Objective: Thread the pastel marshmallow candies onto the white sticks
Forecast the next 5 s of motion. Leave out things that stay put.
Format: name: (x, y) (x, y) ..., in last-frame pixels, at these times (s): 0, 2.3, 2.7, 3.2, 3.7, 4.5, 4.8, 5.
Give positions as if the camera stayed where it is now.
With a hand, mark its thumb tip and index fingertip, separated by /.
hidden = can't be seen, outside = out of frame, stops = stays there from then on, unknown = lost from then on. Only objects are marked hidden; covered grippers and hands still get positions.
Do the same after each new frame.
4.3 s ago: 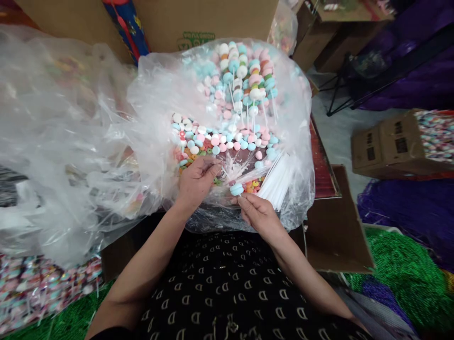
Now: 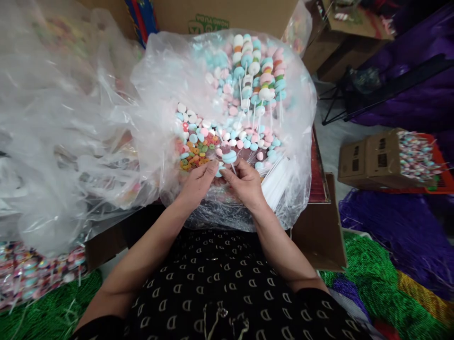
white stick with blue marshmallow: (229, 158) (231, 184) (229, 186) (230, 187) (231, 188) (230, 186) (229, 182) (231, 181)
blue and white marshmallow: (219, 171) (216, 163) (214, 163) (215, 163) (218, 165) (221, 167) (222, 166) (228, 168)
left hand: (217, 160)/(227, 169) (208, 148)/(220, 161) (211, 150)/(216, 156) (211, 152)/(217, 153) (217, 156)/(220, 158) (221, 164)/(226, 164) (223, 165)/(227, 167) (226, 164)/(231, 166)
right hand: (219, 168)/(224, 170) (235, 195)/(234, 206) (233, 197)/(227, 205) (232, 198)/(227, 207) (234, 198)/(227, 207) (232, 197)/(222, 201) (228, 192)/(226, 205) (228, 188)/(224, 199)

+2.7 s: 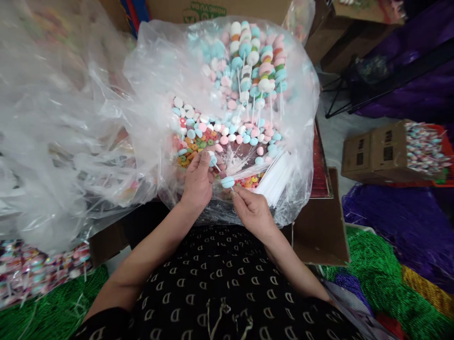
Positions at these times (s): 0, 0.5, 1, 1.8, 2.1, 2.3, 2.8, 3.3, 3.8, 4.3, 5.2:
white stick with blue marshmallow: (228, 182) (229, 183) (230, 184) (229, 182) (227, 178) (229, 176) (228, 183) (236, 178) (239, 182) (258, 173) (234, 183)
blue and white marshmallow: (212, 159) (213, 159) (216, 161) (219, 163) (220, 161) (226, 164) (227, 170) (229, 164) (234, 168) (256, 156) (225, 169)
left hand: (208, 145)/(214, 152) (208, 147)/(215, 148) (214, 151)/(218, 153) (219, 159)/(225, 160) (221, 161)/(226, 162) (224, 159)/(229, 161) (230, 160)/(231, 168) (234, 170)/(233, 156) (232, 175)/(238, 169) (206, 153)/(210, 153) (221, 155)/(211, 153)
right hand: (232, 193)/(226, 202) (231, 194)/(226, 203) (233, 194)/(226, 204) (231, 193)/(221, 197) (227, 188)/(225, 201) (226, 184)/(223, 195) (228, 190)/(224, 198) (235, 182)/(228, 191) (240, 190)/(232, 198) (258, 178)/(250, 184) (233, 189)/(230, 200)

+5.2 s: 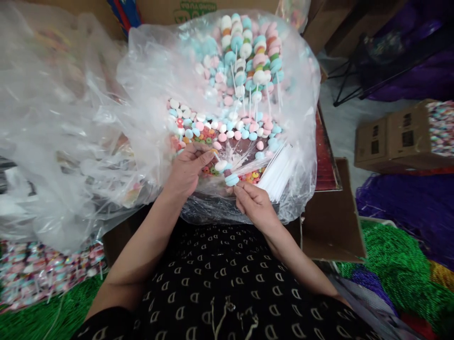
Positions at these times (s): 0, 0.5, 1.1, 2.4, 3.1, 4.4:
white stick with blue marshmallow: (232, 179) (235, 175) (249, 172) (227, 185) (222, 180) (216, 138)
blue and white marshmallow: (223, 166) (230, 164) (245, 157) (220, 172) (224, 170) hidden
orange gummy ring: (214, 152) (225, 160) (242, 150) (215, 167) hidden hidden
left hand: (216, 152)/(208, 151) (220, 162)/(224, 161) (203, 169)/(205, 168) (211, 160)/(209, 160) (220, 160)/(224, 168) (199, 143)/(197, 139)
right hand: (231, 185)/(230, 197) (234, 180)/(230, 191) (248, 177)/(242, 187) (226, 190)/(221, 201) (220, 184)/(217, 198) (217, 146)/(218, 147)

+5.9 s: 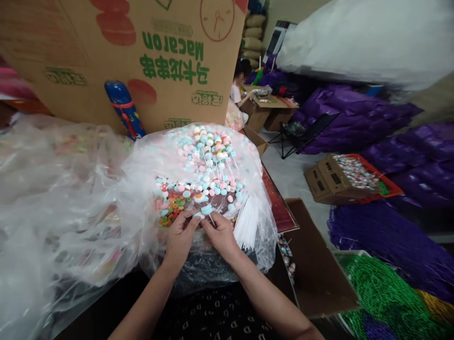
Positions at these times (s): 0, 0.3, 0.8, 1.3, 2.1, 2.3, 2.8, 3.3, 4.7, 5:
white stick with blue marshmallow: (206, 210) (214, 204) (214, 203) (203, 232) (204, 230) (202, 230) (199, 233) (201, 231) hidden (216, 136)
blue and white marshmallow: (201, 199) (210, 192) (210, 193) (198, 222) (199, 219) (198, 220) (198, 222) (197, 219) hidden hidden
orange gummy ring: (199, 195) (208, 189) (209, 189) (195, 219) (196, 216) (196, 217) (196, 219) (195, 216) hidden hidden
pale pink and white marshmallow: (198, 216) (204, 214) (203, 213) (186, 201) (190, 207) (192, 208) (194, 211) (192, 210) hidden hidden
left hand: (200, 215)/(198, 213) (206, 217)/(205, 210) (204, 215)/(204, 211) (188, 202)/(184, 200) (192, 209)/(189, 205) (192, 209)/(190, 207) (190, 214)/(191, 211) (182, 205)/(187, 202) (177, 209)/(181, 207) (179, 208)/(181, 206)
right hand: (202, 218)/(207, 226) (205, 216)/(209, 221) (204, 215)/(210, 222) (204, 238)/(212, 255) (202, 236)/(209, 255) (201, 236)/(202, 252) (198, 240)/(203, 259) (200, 235)/(204, 250) unknown

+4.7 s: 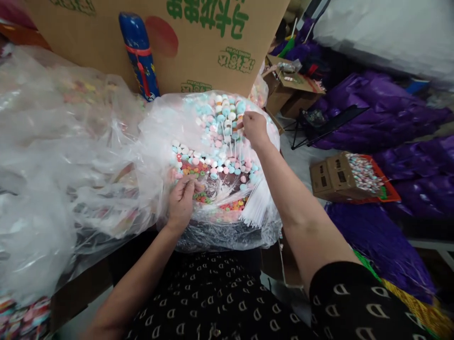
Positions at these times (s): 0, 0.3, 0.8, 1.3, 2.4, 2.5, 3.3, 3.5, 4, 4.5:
thin white stick: hidden hidden hidden hidden (203, 177) (197, 184) (210, 171) (219, 171) (214, 171) (216, 179)
left hand: (193, 179)/(196, 178) (195, 179)/(196, 178) (192, 174)/(191, 173) (200, 188)/(201, 188) (185, 175)/(182, 173) (184, 175)/(181, 174) (203, 185)/(207, 182) (205, 180)/(209, 173) (202, 178)/(201, 176) (203, 175)/(199, 178)

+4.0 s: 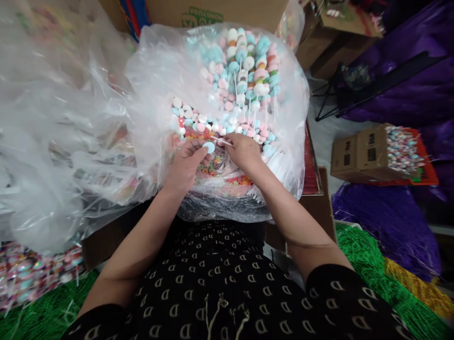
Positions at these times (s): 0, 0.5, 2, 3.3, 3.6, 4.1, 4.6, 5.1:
thin white stick: (222, 141) (224, 148) (229, 147) (215, 168) (215, 169) (218, 167) (221, 167) (228, 167)
pastel pink and blue marshmallow: (209, 147) (212, 146) (202, 140) (209, 150) (205, 145) (210, 151) (216, 156) (226, 162)
left hand: (208, 147)/(206, 146) (208, 143)/(204, 147) (208, 138)/(201, 139) (209, 152)/(210, 147) (207, 146)/(206, 142) (211, 153)/(209, 147) (218, 157)/(218, 152) (221, 164)/(226, 157)
right hand: (225, 142)/(221, 143) (216, 147)/(220, 149) (226, 158)/(211, 150) (210, 168)/(202, 180) (215, 177)/(205, 182) (218, 171)/(207, 180) (218, 166)/(217, 182) (228, 166)/(225, 181)

